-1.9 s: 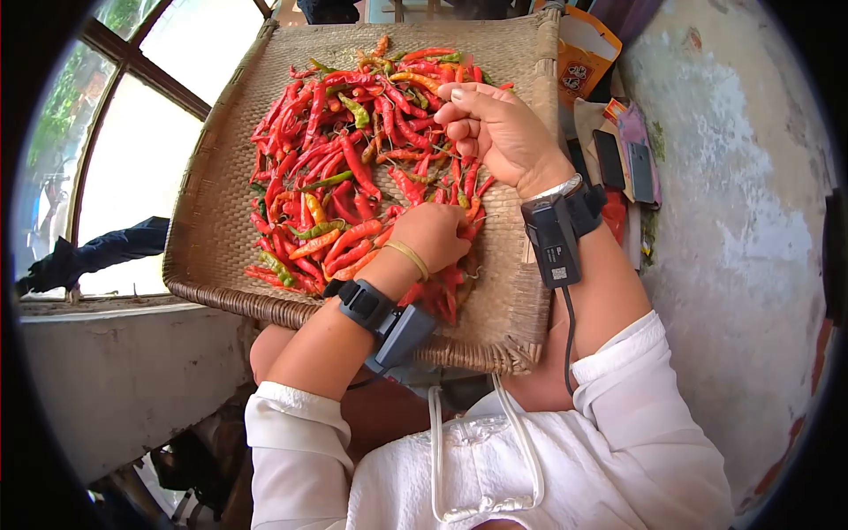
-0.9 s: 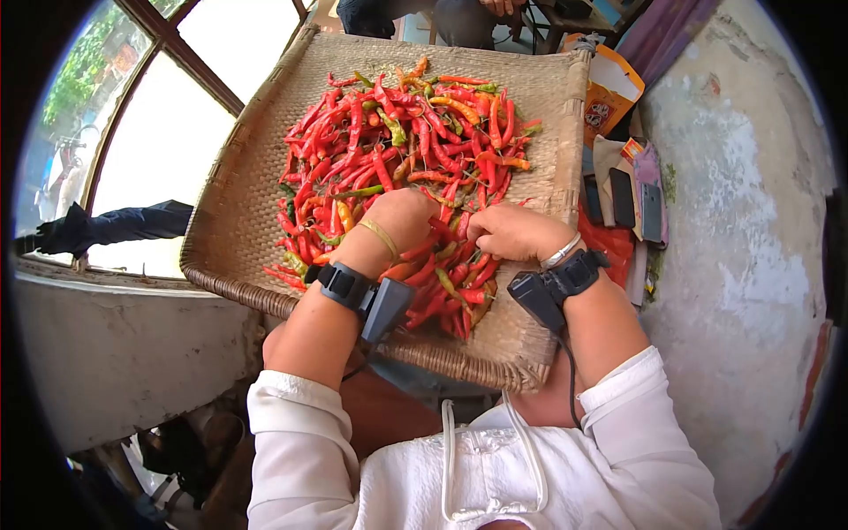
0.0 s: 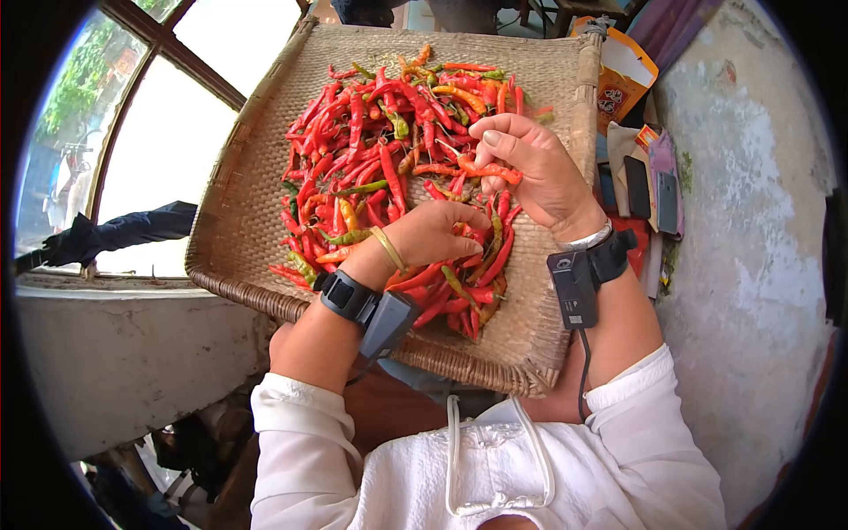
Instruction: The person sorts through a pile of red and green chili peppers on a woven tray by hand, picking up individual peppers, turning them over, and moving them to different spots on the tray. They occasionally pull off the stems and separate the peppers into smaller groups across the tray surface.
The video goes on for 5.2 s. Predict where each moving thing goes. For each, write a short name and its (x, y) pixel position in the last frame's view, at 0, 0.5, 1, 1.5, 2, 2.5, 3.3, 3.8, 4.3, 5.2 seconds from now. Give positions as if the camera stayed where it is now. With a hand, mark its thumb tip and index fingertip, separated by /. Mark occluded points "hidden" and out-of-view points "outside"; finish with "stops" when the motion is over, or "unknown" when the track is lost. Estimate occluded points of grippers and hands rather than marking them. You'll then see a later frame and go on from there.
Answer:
plump red chili pepper with long stem: hidden hidden hidden hidden (425, 137) (432, 186) (432, 166) (405, 139) (393, 86) hidden
left hand: (472, 244)/(487, 224) (464, 244)/(465, 232) (427, 154)/(434, 149) (409, 124)/(414, 75) (413, 153)/(413, 115) (399, 180)/(418, 144) (431, 175)/(439, 177) (398, 148)/(400, 162) (364, 87)/(381, 111) (334, 82)/(334, 92)
right hand: (490, 134)/(472, 132) (472, 144)/(466, 131) (461, 213)/(453, 207) (510, 97)/(498, 97) (487, 102)/(472, 105) (466, 139)/(461, 127) (442, 176)/(432, 165) (505, 121)/(494, 113) (487, 118)/(480, 116) (460, 140)/(458, 136)

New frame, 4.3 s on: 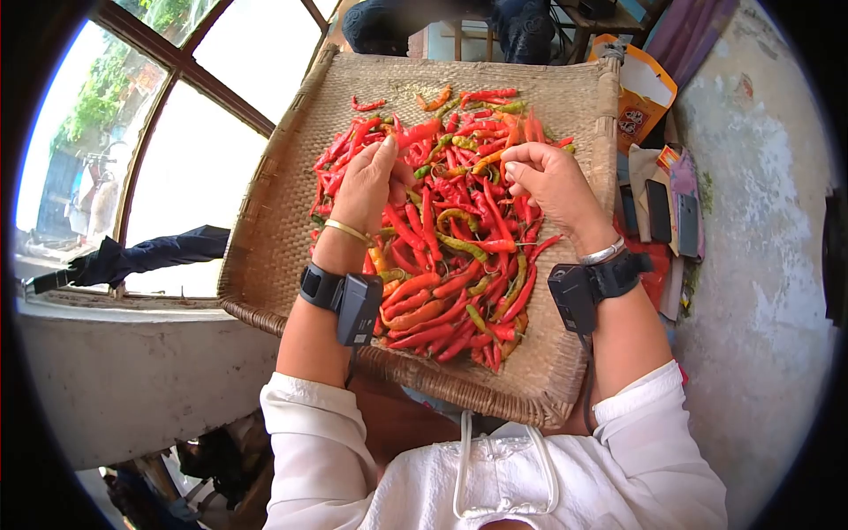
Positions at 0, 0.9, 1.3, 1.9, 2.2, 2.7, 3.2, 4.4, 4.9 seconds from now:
left hand: (389, 136)/(406, 158) (359, 126)/(359, 134) (377, 198)/(365, 183) (342, 143)/(340, 152) (333, 124)/(335, 133) (380, 135)/(368, 124) (415, 192)/(409, 177) (415, 201)/(414, 185) (412, 218)/(410, 213)
right hand: (509, 166)/(502, 162) (483, 189)/(482, 184) (477, 193)/(477, 187) (470, 203)/(470, 195) (469, 205)/(472, 199) (467, 210)/(471, 203) (468, 213)/(470, 205) (470, 227)/(469, 219) (471, 242)/(469, 227)

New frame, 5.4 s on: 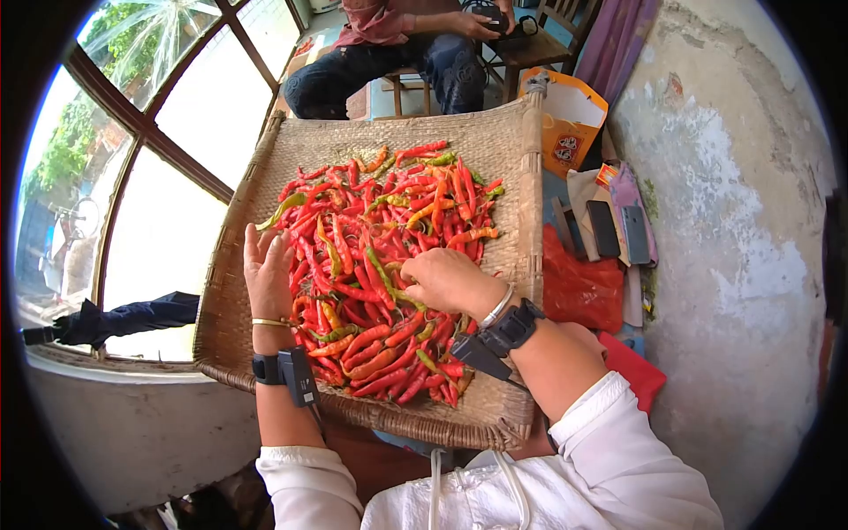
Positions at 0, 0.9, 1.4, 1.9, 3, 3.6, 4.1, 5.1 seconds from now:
yellow-green chili pepper: (282, 209) (297, 221) stops
tapered red chili pepper: hidden hidden hidden hidden hidden hidden (413, 290) (370, 284)
left hand: (278, 238)/(269, 225) (348, 281)/(333, 274) (343, 280)/(332, 273) (347, 272)/(337, 261) (357, 272)/(353, 250) (331, 259)/(310, 236) (375, 286)/(383, 260) (353, 294)/(338, 268)
right hand: (409, 290)/(417, 282) (418, 293)/(425, 283) (424, 296)/(429, 285) (426, 298)/(429, 289) (438, 306)/(430, 296) (434, 309)/(414, 294) (419, 289)/(405, 282) (403, 269)/(397, 269)

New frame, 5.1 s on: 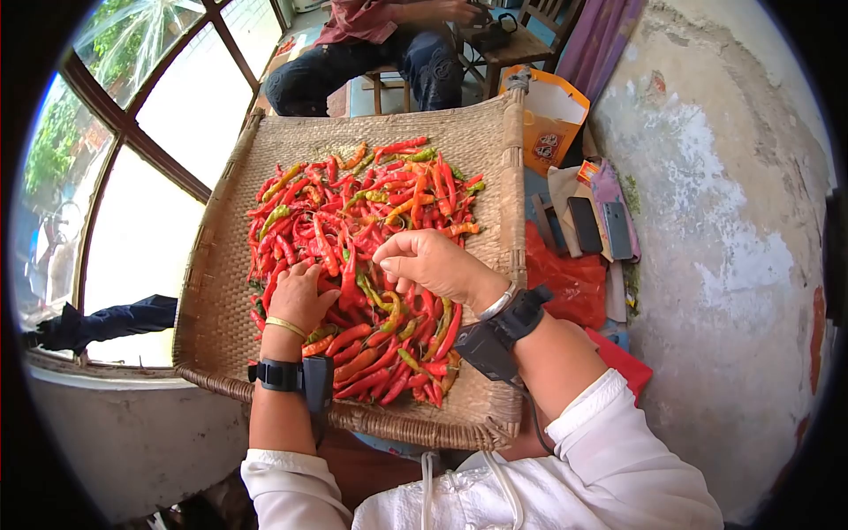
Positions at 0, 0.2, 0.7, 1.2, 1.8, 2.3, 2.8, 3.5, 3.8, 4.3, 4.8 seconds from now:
long red chili pepper: hidden hidden hidden hidden hidden (363, 289) (361, 243) (349, 257) (359, 243) (382, 199) (371, 213)
left hand: (332, 292)/(316, 267) (331, 289)/(319, 269) (342, 299)/(340, 286) (356, 301)/(356, 288) (351, 293)/(350, 279) (346, 287)/(344, 281) (356, 285)/(347, 258) (384, 304)/(380, 280) (387, 308)/(385, 286) (387, 325)/(379, 301) (404, 322)/(386, 314)
right hand: (383, 264)/(376, 265) (379, 274)/(373, 272) (374, 275)/(371, 277) (372, 279)/(367, 279) (374, 286)/(373, 280) (375, 301)/(375, 287) (380, 284)/(385, 276) (384, 274)/(384, 270) (387, 262)/(379, 251) (417, 222)/(406, 213) (407, 226)/(398, 220)

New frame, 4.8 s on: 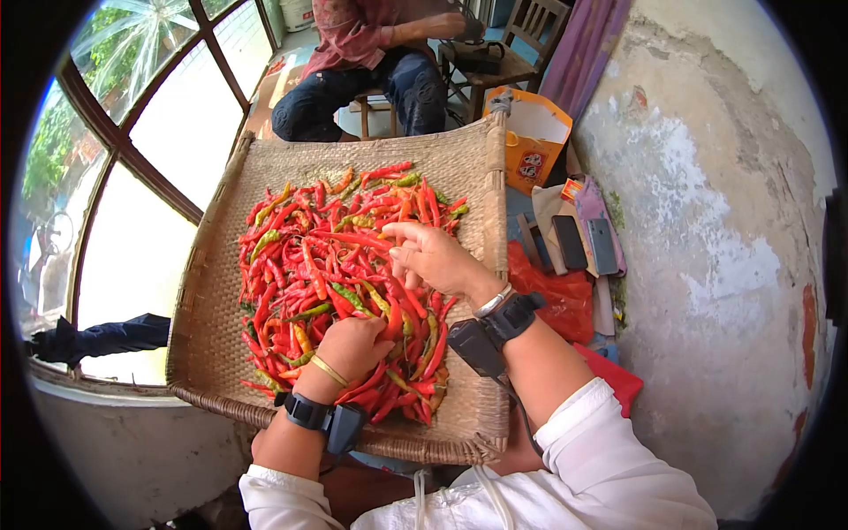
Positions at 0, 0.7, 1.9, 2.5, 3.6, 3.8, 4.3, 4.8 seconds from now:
long red chili pepper: (392, 318) (369, 288) (385, 257) (383, 262) (377, 264) (378, 266) (383, 261) (404, 287)
left hand: (392, 344)/(374, 336) (378, 327)/(376, 323) (359, 335)/(349, 324) (365, 346)/(356, 333) (381, 362)/(372, 346) (377, 365)/(374, 346) (370, 357)/(372, 350) (372, 369)/(366, 358)
right hand: (392, 252)/(384, 246) (365, 299)/(370, 305) (380, 272)/(385, 277) (377, 276)/(382, 282) (374, 286)/(384, 284) (374, 287)/(386, 286) (382, 280)/(388, 273) (480, 129)/(489, 109)

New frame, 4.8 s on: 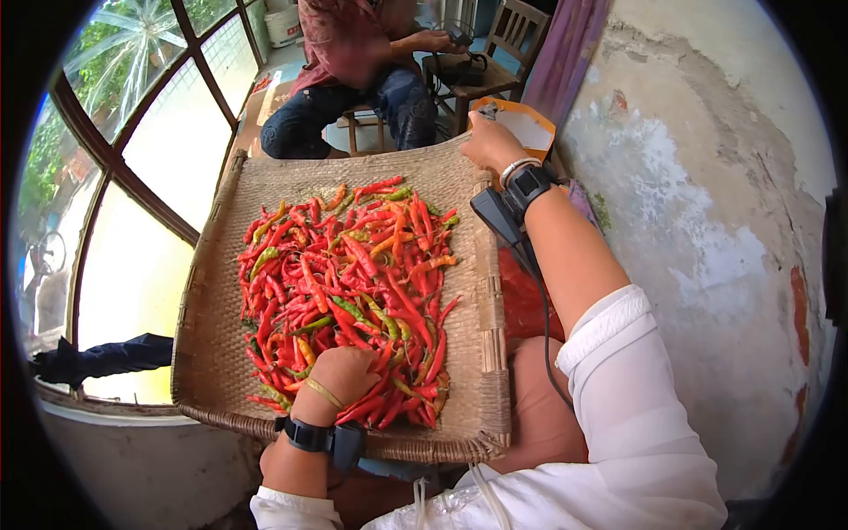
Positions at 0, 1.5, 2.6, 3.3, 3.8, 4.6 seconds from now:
long bright red chili pepper: hidden (371, 336) (359, 324) (282, 252) hidden hidden
left hand: (376, 376)/(370, 366) (362, 350)/(360, 336) (362, 319)/(365, 319) (267, 269)/(273, 260) (332, 307)/(322, 284) (281, 264)/(275, 247)
right hand: (468, 143)/(475, 122) (401, 330)/(403, 325) (374, 351)/(384, 338) (401, 317)/(404, 314) (382, 317)/(382, 306) (363, 311)/(360, 312)

